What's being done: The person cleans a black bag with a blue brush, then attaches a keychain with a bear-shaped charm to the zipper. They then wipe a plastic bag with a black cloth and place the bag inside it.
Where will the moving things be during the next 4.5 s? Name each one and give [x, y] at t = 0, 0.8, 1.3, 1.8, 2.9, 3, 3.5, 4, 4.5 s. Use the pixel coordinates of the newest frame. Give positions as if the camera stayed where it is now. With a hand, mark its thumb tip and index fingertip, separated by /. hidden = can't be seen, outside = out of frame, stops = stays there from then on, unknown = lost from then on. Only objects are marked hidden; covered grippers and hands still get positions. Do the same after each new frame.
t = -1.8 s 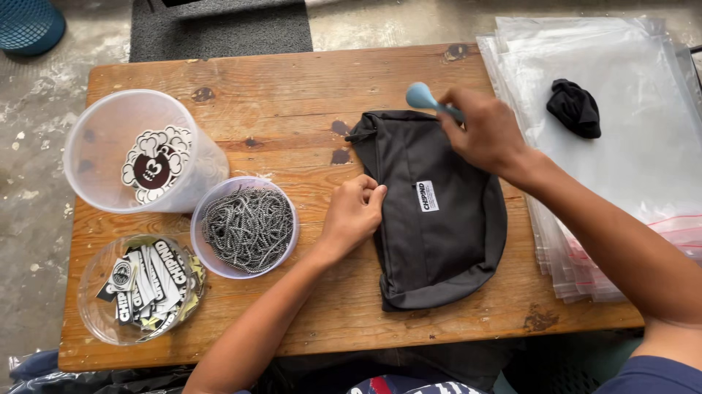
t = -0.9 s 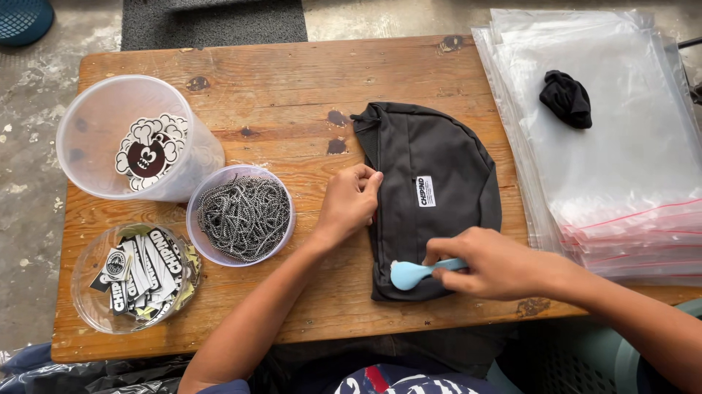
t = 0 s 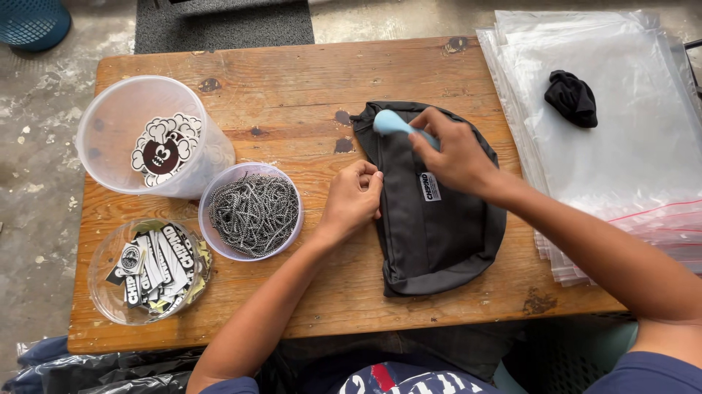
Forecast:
light blue brush: [405, 129] [402, 141] [402, 140] [403, 141] [423, 196] [421, 196] [450, 220] [448, 158] [438, 213]
left hand: [378, 176]/[383, 180] [385, 180]/[384, 180] [386, 180]/[375, 175] [384, 156]/[384, 163] [382, 212]/[369, 192] [378, 208]/[373, 204] [381, 196]/[372, 169] [406, 199]/[400, 203] [400, 194]/[397, 200]
right hand: [413, 136]/[413, 126] [412, 149]/[412, 144] [413, 149]/[413, 143] [412, 150]/[412, 143] [434, 205]/[422, 191] [430, 205]/[420, 194] [466, 230]/[453, 219] [458, 167]/[450, 154] [448, 228]/[441, 215]

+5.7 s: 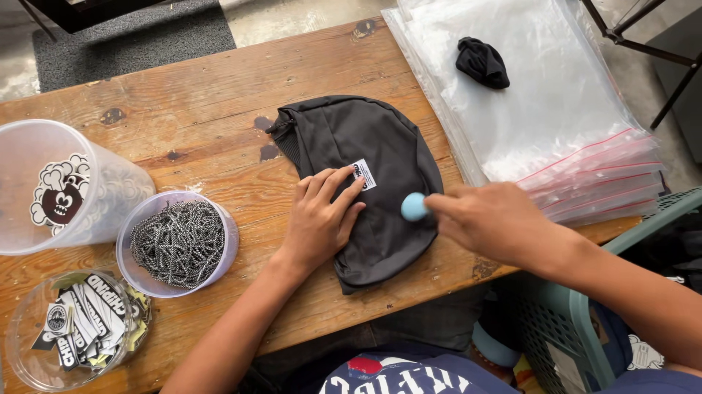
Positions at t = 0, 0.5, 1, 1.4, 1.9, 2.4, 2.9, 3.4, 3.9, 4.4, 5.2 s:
light blue brush: [429, 207] [430, 181] [437, 106] [368, 108] [340, 146] [367, 134] [346, 118] [370, 198] [415, 180] [460, 135] [460, 135]
left hand: [363, 201]/[362, 181] [369, 215]/[371, 182] [365, 221]/[367, 185] [365, 220]/[349, 171] [323, 195]/[320, 164] [328, 200]/[322, 162] [332, 200]/[336, 166] [322, 201]/[328, 173] [337, 206]/[361, 179] [330, 205]/[358, 180] [386, 143]/[402, 116]
right hand: [442, 219]/[434, 212] [440, 191]/[434, 180] [445, 123]/[435, 109] [382, 120]/[369, 102] [349, 155]/[341, 145] [374, 141]/[368, 128] [351, 125]/[344, 110] [380, 211]/[373, 200] [425, 190]/[418, 179] [468, 147]/[465, 134] [468, 142]/[460, 130]

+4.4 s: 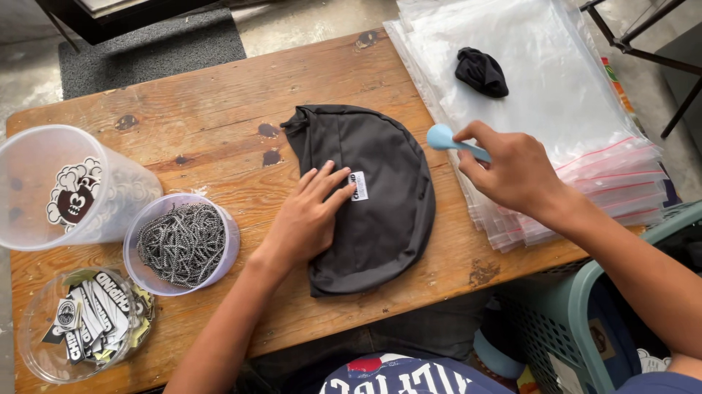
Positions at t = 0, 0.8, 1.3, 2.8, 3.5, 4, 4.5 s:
black zippered bag: [366, 195] [365, 200] [365, 192] [356, 196] [387, 176] [350, 180] [352, 188]
light blue brush: [456, 143] [456, 144] [424, 139] [404, 238] [512, 114] [403, 85] [379, 103]
left hand: [328, 210]/[356, 186] [385, 150]/[400, 125] [383, 140]/[386, 133] [309, 228]/[345, 214] [321, 209]/[333, 196] [304, 173]/[307, 174] [302, 183]/[285, 165]
right hand: [464, 155]/[462, 142] [464, 150]/[456, 138] [433, 144]/[427, 138] [431, 220]/[423, 218] [478, 131]/[479, 142] [403, 107]/[416, 103] [376, 124]/[401, 104]

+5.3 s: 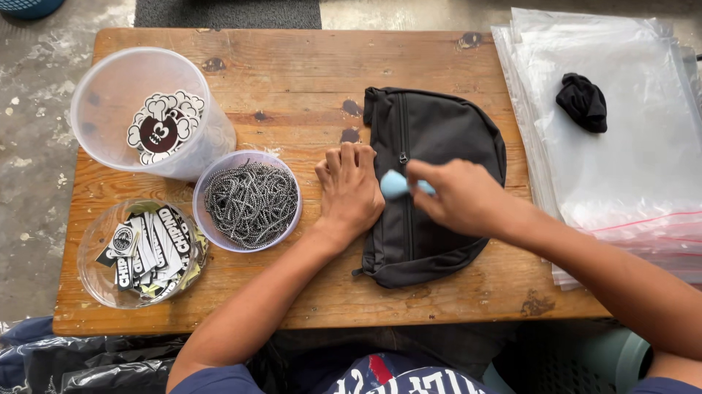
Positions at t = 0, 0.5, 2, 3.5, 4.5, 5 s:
light blue brush: [409, 186] [415, 214] [451, 273] [449, 80] [463, 131] [411, 126]
left hand: [365, 178]/[372, 161] [368, 178]/[371, 160] [408, 191]/[427, 162] [408, 193]/[409, 155] [406, 192]/[393, 158] [370, 168]/[370, 152]
right hand: [414, 197]/[412, 187] [418, 232]/[418, 221] [462, 283]/[454, 270] [451, 91]/[458, 77] [469, 142]/[471, 124] [399, 154]/[424, 129]

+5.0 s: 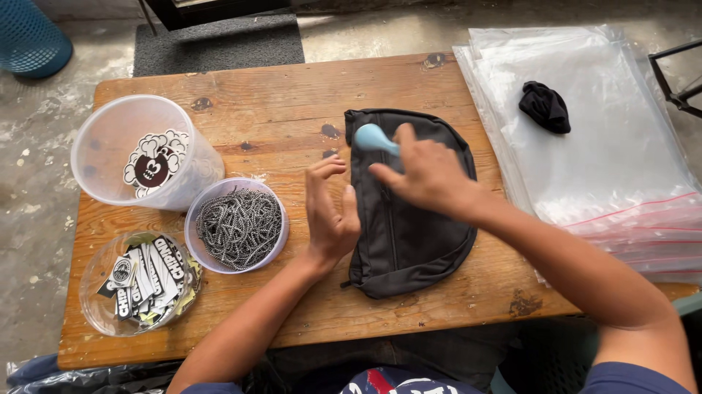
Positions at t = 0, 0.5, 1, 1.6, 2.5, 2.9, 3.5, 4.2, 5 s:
black zippered bag: [410, 201] [425, 192] [401, 187] [396, 200] [390, 205] stops
light blue brush: [384, 143] [360, 146] [462, 107] [436, 138] [517, 95] stops
metal ball chain: hidden hidden hidden hidden hidden hidden [193, 178] [304, 183] [412, 187]
left hand: [347, 184]/[344, 170] [321, 188]/[323, 183] [338, 182]/[341, 175] [382, 208]/[386, 191] [359, 202]/[365, 184] [174, 247]/[182, 238] [106, 203]/[112, 196] [120, 192]/[127, 190] [351, 157]/[347, 158]
right hand: [375, 170]/[398, 145] [378, 177]/[382, 148] [435, 144]/[447, 133] [445, 156]/[453, 151] [433, 106]/[452, 97] [265, 218]/[255, 208] [137, 116]/[169, 109] [156, 149]/[145, 139] [421, 141]/[402, 140]

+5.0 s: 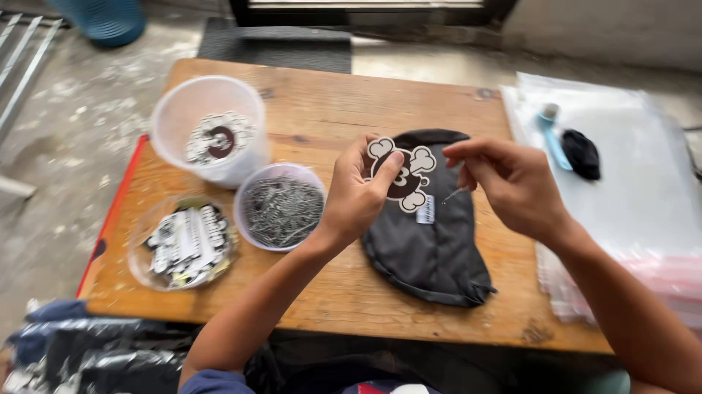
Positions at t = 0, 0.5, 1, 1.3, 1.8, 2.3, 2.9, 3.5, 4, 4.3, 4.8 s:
bear-shaped cartoon charm: [399, 174] [446, 225] [444, 229] [443, 229] [442, 230] [439, 237] [446, 256] [448, 253] [448, 255] [453, 257] [441, 256]
metal ball chain: [452, 195] [473, 225] [468, 229] [468, 229] [465, 229] [468, 249] [465, 261] [468, 260] [483, 258] [476, 259] [478, 268]
left hand: [405, 156]/[400, 157] [446, 211]/[435, 217] [444, 217]/[432, 221] [443, 217]/[431, 221] [445, 221]/[432, 226] [440, 224]/[424, 219] [453, 271]/[481, 229] [468, 267]/[483, 238] [470, 258]/[467, 258] [473, 261]/[481, 240] [474, 267]/[479, 269]
right hand: [467, 154]/[450, 150] [481, 226]/[477, 218] [470, 234]/[467, 227] [471, 236]/[470, 214] [471, 233]/[469, 224] [486, 242]/[484, 240] [478, 254]/[475, 250] [482, 252]/[479, 242] [497, 249]/[492, 257] [488, 260]/[487, 265] [474, 295]/[480, 285]

